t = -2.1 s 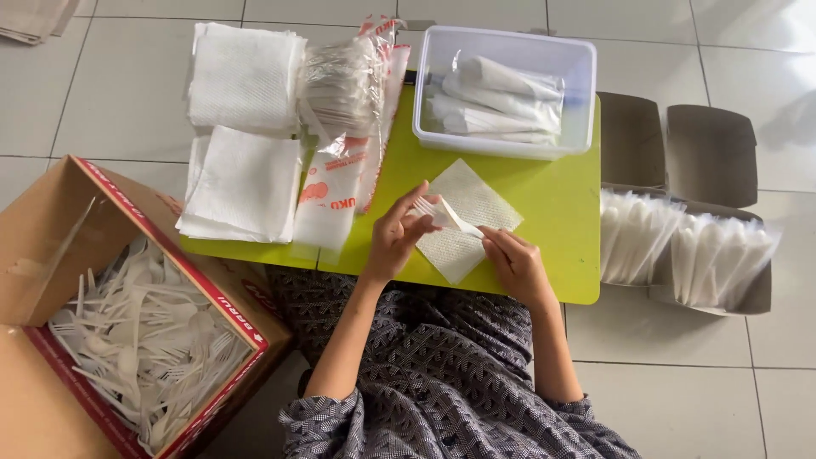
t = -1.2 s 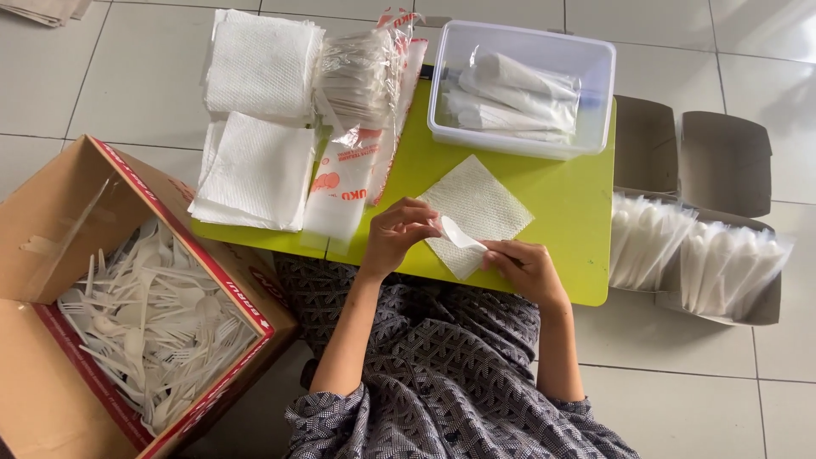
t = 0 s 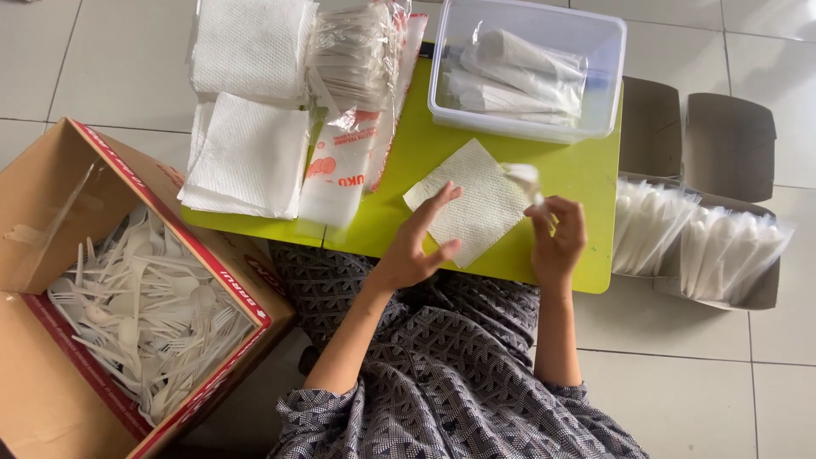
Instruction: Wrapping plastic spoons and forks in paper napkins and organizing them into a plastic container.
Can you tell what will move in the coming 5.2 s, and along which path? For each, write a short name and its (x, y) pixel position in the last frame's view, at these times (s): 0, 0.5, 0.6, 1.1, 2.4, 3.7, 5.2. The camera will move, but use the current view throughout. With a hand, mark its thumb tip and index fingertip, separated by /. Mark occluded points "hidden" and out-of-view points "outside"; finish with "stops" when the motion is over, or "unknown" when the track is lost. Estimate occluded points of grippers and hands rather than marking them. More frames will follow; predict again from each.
white plastic spoon and fork: (530, 190) (575, 178) (562, 180) (458, 250) (462, 232) (468, 219) (455, 221)
white paper napkin: (471, 201) (451, 185) stops
left hand: (461, 246)/(457, 185) (466, 250)/(464, 235) (468, 244)/(465, 225) (453, 255)/(450, 246) (439, 233)/(448, 227) (438, 222)/(445, 220) (426, 230)/(446, 216)
right hand: (529, 207)/(540, 202) (561, 206)/(564, 198) (550, 210)/(556, 202) (481, 268)/(480, 255) (477, 233)/(476, 225) (502, 217)/(497, 214) (470, 231)/(463, 216)

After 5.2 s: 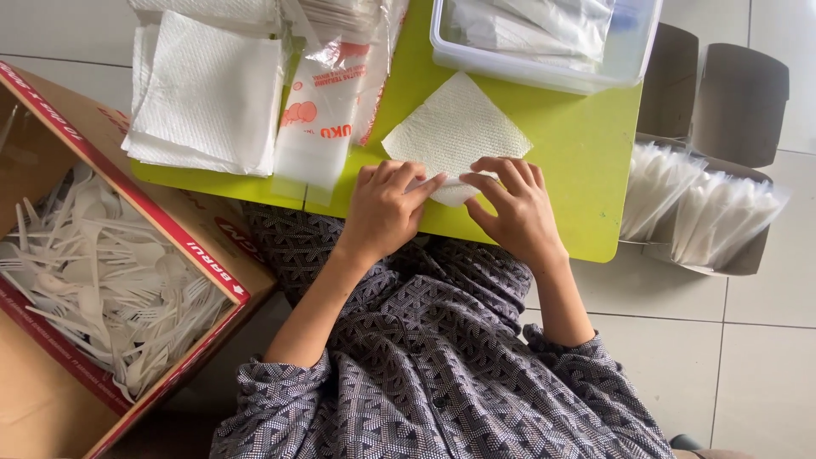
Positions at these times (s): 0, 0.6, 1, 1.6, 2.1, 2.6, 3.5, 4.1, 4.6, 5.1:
white plastic spoon and fork: (451, 182) hidden hidden (428, 202) (415, 195) hidden hidden hidden hidden hidden
white paper napkin: (456, 138) (454, 133) (456, 131) (468, 150) (465, 154) (467, 154) (467, 152) (464, 160) stops
left hand: (419, 191)/(442, 176) (422, 191)/(442, 179) (418, 196)/(439, 181) (407, 215)/(410, 187) (409, 209)/(405, 181) (409, 180)/(411, 162) (402, 173)/(406, 160) (399, 166)/(401, 147) (404, 178)/(399, 147) (391, 161)/(399, 147)
right hand: (468, 195)/(462, 178) (463, 172)/(461, 146) (452, 189)/(446, 170) (483, 211)/(470, 190) (487, 203)/(466, 194) (479, 200)/(474, 189) (494, 193)/(487, 181) (491, 190)/(489, 186) (491, 188)/(491, 179) (498, 178)/(495, 170)

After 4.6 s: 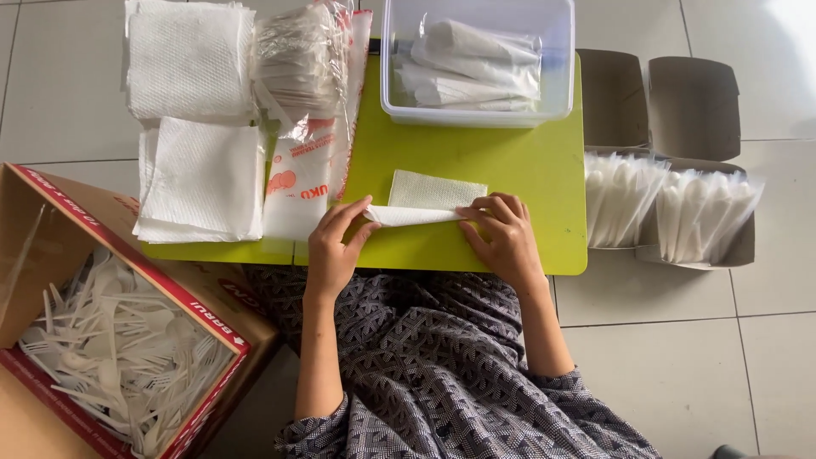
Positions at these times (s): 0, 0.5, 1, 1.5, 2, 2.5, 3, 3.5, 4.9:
white paper napkin: (428, 204) (428, 201) (427, 197) (421, 207) (422, 211) (422, 213) (418, 202) (415, 204) (434, 223)
left hand: (380, 224)/(371, 198) (366, 211)/(371, 198) (369, 212)/(376, 201) (370, 213)/(372, 206) (386, 240)/(375, 211) (381, 220)/(374, 201) (380, 224)/(373, 201) (369, 215)/(369, 198) (382, 248)/(389, 247)
right hand: (462, 222)/(460, 214) (466, 211)/(462, 205) (469, 206)/(463, 201) (464, 208)/(462, 201) (469, 204)/(469, 197) (473, 206)/(468, 193) (468, 205)/(464, 190) (466, 205)/(463, 198) (483, 190)/(483, 169)

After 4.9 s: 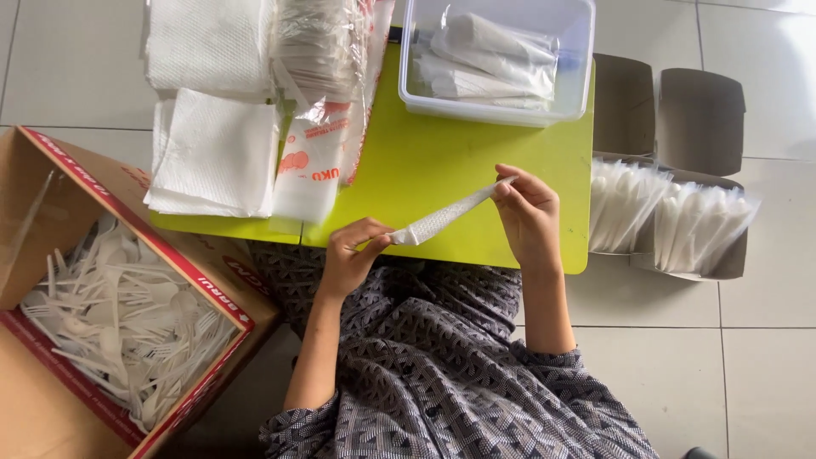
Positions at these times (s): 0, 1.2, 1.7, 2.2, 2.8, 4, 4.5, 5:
white paper napkin: (446, 215) (418, 213) (410, 216) (450, 227) (549, 302) (616, 345) (596, 322) (568, 319)
small clear plastic sleeve: hidden (322, 204) (334, 204) (351, 241) (490, 287) (458, 309) (457, 317) (425, 344)
left hand: (394, 237)/(400, 236) (338, 251)/(346, 225) (325, 249)/(336, 245) (359, 273)/(353, 266) (479, 288)/(480, 280) (451, 299)/(446, 294) (460, 310)/(460, 296) (450, 314)/(462, 301)
right hand: (498, 185)/(499, 165) (468, 167)/(465, 153) (454, 172)/(448, 161) (486, 179)/(486, 169) (528, 285)/(534, 274) (491, 313)/(487, 314) (481, 315)/(480, 316) (457, 332)/(449, 341)

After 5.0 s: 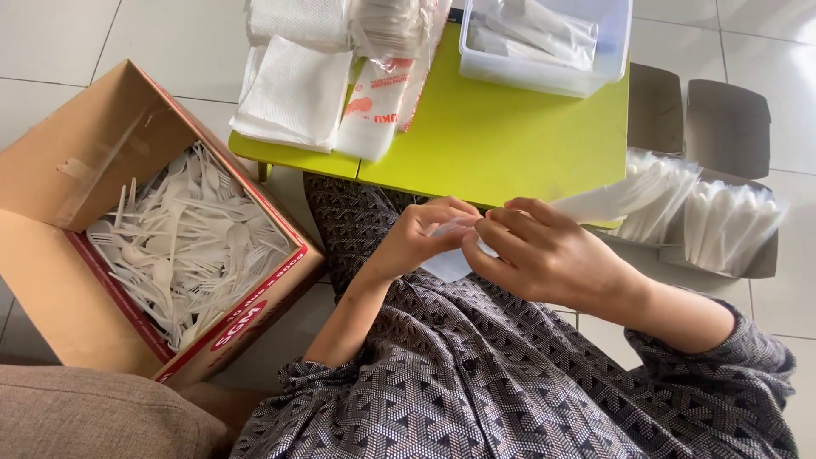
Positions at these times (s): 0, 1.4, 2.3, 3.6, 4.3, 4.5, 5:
white paper napkin: (594, 205) (477, 142) (416, 197) (479, 98) (517, 76) (509, 79) hidden
small clear plastic sleeve: (449, 256) (452, 244) (425, 214) (479, 98) (517, 76) (509, 79) hidden
left hand: (474, 235)/(485, 229) (459, 217)/(465, 209) (430, 193)/(429, 183) (410, 81)/(433, 50) (425, 112)/(436, 111) (386, 116)/(397, 119) (338, 141)/(321, 124)
right hand: (483, 227)/(474, 240) (506, 121)/(528, 103) (440, 174)/(437, 171) (525, 128)/(528, 123) (537, 85)/(553, 82) (542, 78)/(557, 72) (357, 103)/(356, 96)

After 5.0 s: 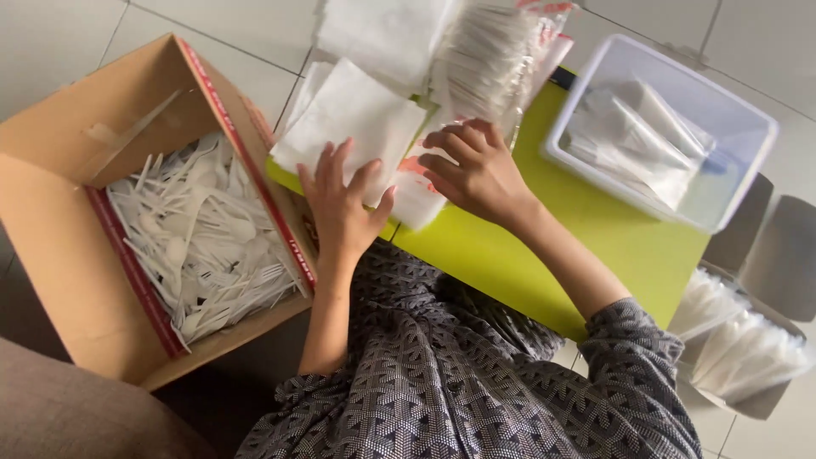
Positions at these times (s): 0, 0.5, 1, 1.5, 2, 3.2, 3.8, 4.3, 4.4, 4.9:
white paper napkin: (353, 128) (377, 142) (530, 225) (536, 237) (527, 240) (546, 237) (531, 243) (525, 241) (526, 240) (541, 230)
left hand: (392, 186)/(380, 166) (405, 206)/(401, 203) (491, 275)/(496, 248) (498, 262)/(504, 246) (494, 219)/(493, 186) (504, 200)/(519, 187) (527, 261)/(534, 221) (507, 272)/(496, 211) (503, 277)/(488, 215) (508, 278)/(481, 226)
right hand: (427, 167)/(428, 162) (419, 215)/(407, 169) (551, 237)/(552, 235) (561, 271)/(593, 252) (523, 285)/(534, 248) (586, 224)/(587, 228) (530, 245)/(548, 216) (525, 245)/(552, 213) (532, 249)/(568, 214) (524, 266)/(535, 254)

